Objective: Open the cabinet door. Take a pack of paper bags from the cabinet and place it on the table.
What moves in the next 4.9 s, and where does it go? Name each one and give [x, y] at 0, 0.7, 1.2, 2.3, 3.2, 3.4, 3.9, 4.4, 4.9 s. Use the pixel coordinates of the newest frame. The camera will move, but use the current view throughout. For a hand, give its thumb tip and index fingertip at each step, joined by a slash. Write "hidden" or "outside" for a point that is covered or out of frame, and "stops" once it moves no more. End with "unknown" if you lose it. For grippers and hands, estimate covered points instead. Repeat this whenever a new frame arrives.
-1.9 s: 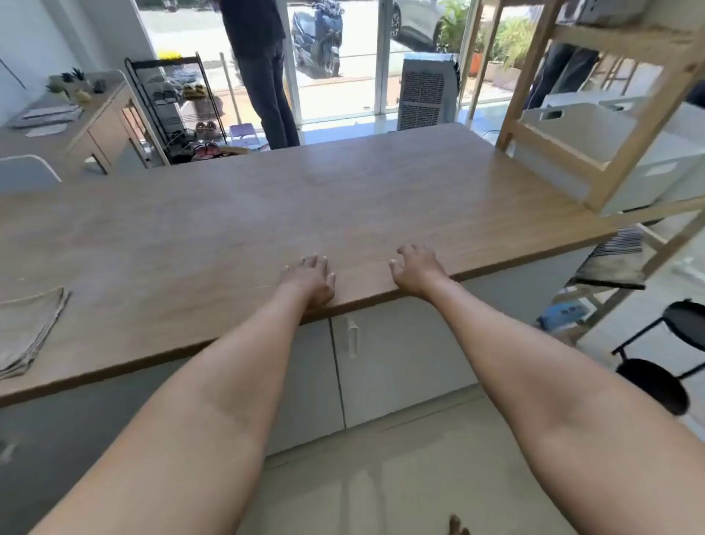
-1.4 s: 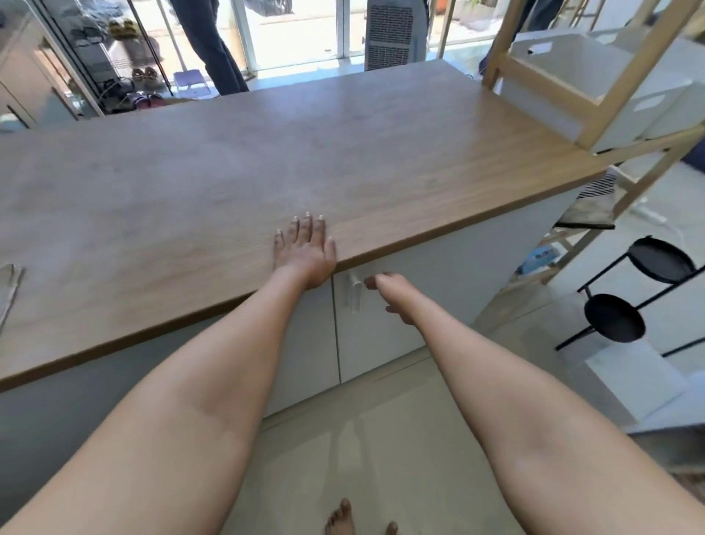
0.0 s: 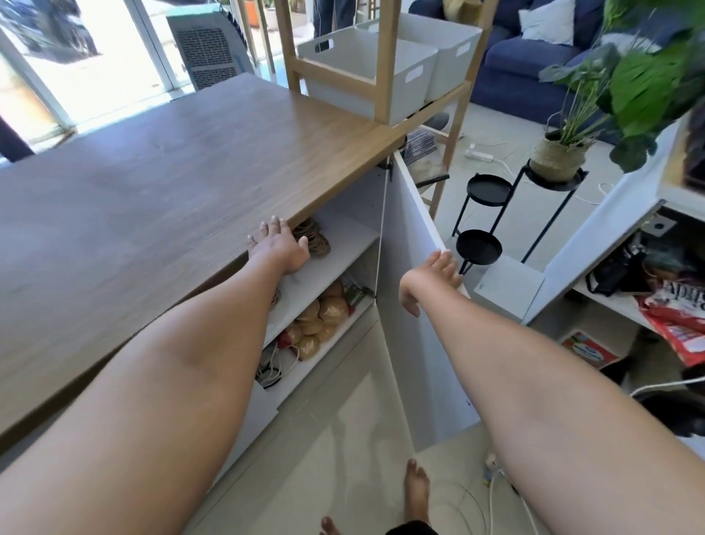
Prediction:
white cabinet door: [424, 320] [497, 262] [399, 178] stops
plastic pack of small paper bags: [313, 235] [313, 235] [313, 235] [313, 235] [313, 235] [328, 245] [361, 265] [338, 325] [232, 313]
left hand: [303, 236]/[279, 216] [339, 209]/[304, 194] [362, 224]/[343, 201] [297, 231]/[287, 239] [279, 233]/[288, 240] [294, 242]/[310, 260] [353, 266]/[364, 275] [338, 328]/[354, 345] [221, 334]/[267, 346]
right hand: [419, 308]/[444, 249] [488, 242]/[507, 197] [433, 212]/[432, 182] [338, 214]/[337, 211] [326, 202]/[323, 218] [337, 213]/[341, 235] [363, 247]/[366, 264] [338, 297]/[337, 312] [232, 271]/[230, 300]

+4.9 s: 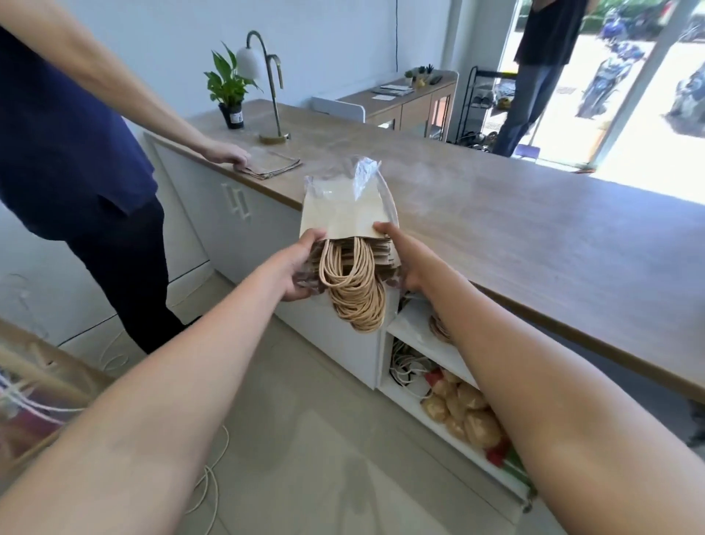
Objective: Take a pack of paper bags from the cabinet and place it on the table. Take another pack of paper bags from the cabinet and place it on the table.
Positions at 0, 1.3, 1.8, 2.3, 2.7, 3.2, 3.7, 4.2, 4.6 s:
plastic pack of small paper bags: [350, 237] [628, 235] [638, 209] stops
plastic pack of large paper bags: [438, 325] [438, 325] [438, 325] [438, 325] [438, 325] [438, 325] [463, 304] [457, 343] [456, 351]
left hand: [332, 231]/[330, 257] [633, 202]/[609, 226] [632, 159]/[595, 194] [568, 222]/[551, 233] [453, 313]/[438, 313] [436, 282]/[432, 270] [448, 291]/[441, 296] [440, 331]/[430, 342] [440, 322]/[434, 343]
right hand: [368, 221]/[373, 245] [669, 217]/[665, 260] outside/[703, 213] [643, 209]/[640, 226] [495, 341]/[499, 350] [488, 329]/[489, 349] [483, 306]/[481, 322] [479, 358]/[473, 369] [489, 335]/[471, 355]

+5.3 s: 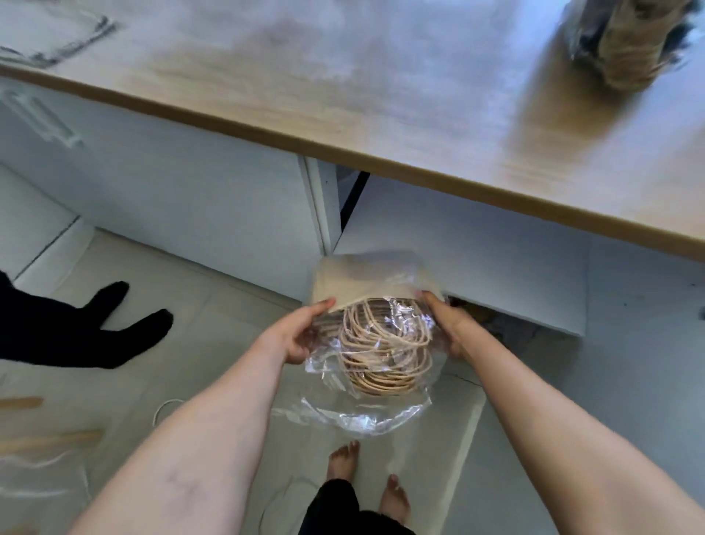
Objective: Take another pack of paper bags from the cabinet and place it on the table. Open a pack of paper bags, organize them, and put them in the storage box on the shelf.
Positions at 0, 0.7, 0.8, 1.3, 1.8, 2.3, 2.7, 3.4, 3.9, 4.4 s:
plastic pack of small paper bags: [633, 39] [633, 39] [633, 39] [633, 39] [633, 39] [633, 39] [633, 39] [633, 10] [623, 15] [614, 23]
plastic pack of large paper bags: [372, 325] [90, 222] [83, 173] outside outside outside stops
left hand: [342, 305]/[338, 322] outside/[21, 235] outside outside outside outside outside outside outside outside
right hand: [408, 289]/[413, 311] [157, 114]/[218, 161] [149, 38]/[205, 102] outside outside outside outside outside outside outside

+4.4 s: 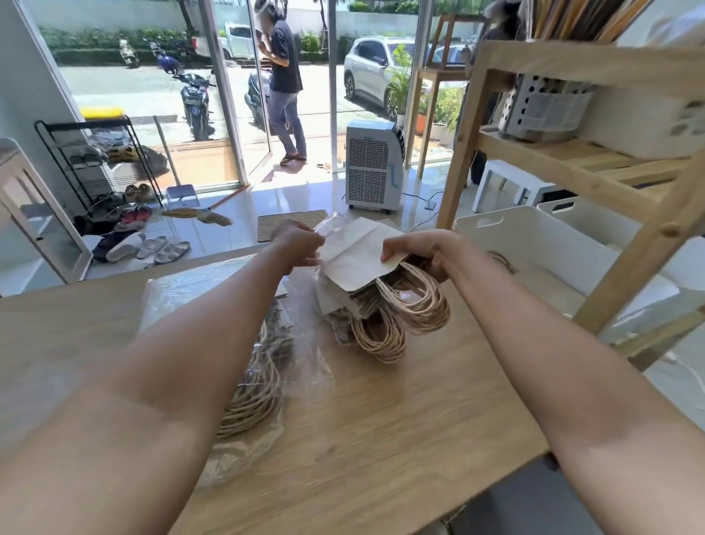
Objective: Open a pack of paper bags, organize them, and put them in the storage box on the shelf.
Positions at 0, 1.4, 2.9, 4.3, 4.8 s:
plastic pack of small paper bags: [355, 309] [345, 282] stops
stack of small brown paper bags: [372, 263] [550, 387] [494, 327] [683, 393] outside
left hand: [325, 243]/[321, 242] [495, 366]/[482, 333] [480, 334]/[457, 296] [612, 386]/[606, 349] outside
right hand: [382, 263]/[389, 272] [616, 416]/[597, 390] [516, 329]/[500, 288] [696, 394]/[691, 357] outside

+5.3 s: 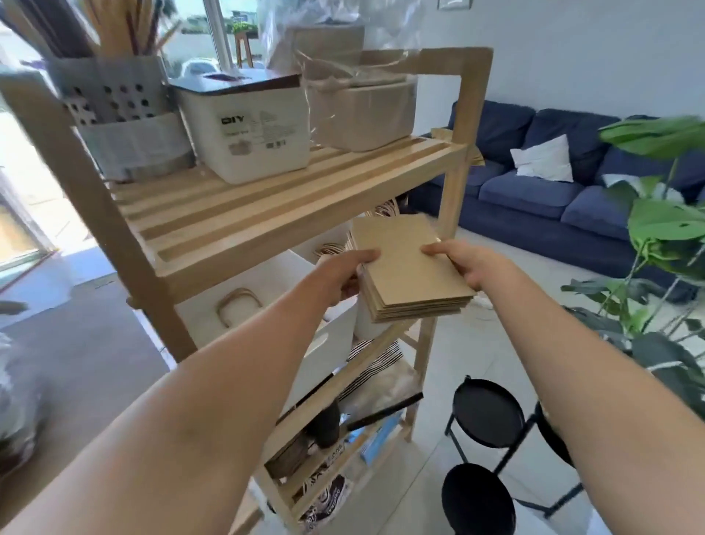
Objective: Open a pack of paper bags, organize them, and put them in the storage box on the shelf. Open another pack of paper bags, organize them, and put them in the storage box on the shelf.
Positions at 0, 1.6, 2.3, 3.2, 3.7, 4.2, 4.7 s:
stack of small brown paper bags: [408, 265] [372, 248] [362, 255] stops
left hand: [385, 254]/[371, 264] [386, 262]/[370, 258] outside/[101, 501] outside unknown
right hand: [416, 252]/[421, 261] [406, 255]/[408, 252] [181, 523]/[201, 493] outside outside outside outside

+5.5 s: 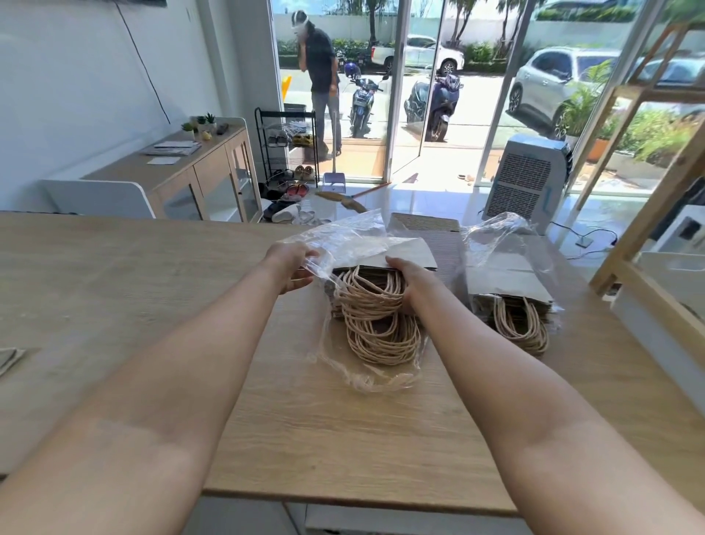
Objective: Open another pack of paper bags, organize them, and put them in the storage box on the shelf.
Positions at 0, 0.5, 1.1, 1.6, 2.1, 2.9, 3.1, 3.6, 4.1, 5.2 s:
plastic pack of large paper bags: [369, 292] [372, 311] [383, 315] [437, 322] stops
stack of large brown paper bags: [380, 263] [398, 263] [515, 330] [644, 416] [626, 427] [634, 430] [624, 425] [670, 374] [627, 389] [593, 384]
left hand: [310, 252]/[323, 255] [306, 239]/[322, 239] [386, 248]/[369, 238] [616, 379]/[595, 291] [609, 411]/[578, 344] [602, 400]/[576, 337] [603, 399]/[574, 339] [612, 381]/[574, 331] [585, 391]/[542, 342] [560, 392]/[545, 354]
right hand: [376, 260]/[380, 271] [401, 268]/[402, 278] [570, 341]/[584, 351] outside outside/[689, 369] outside outside/[701, 388] outside [681, 278]/[684, 191] [659, 411]/[651, 367]

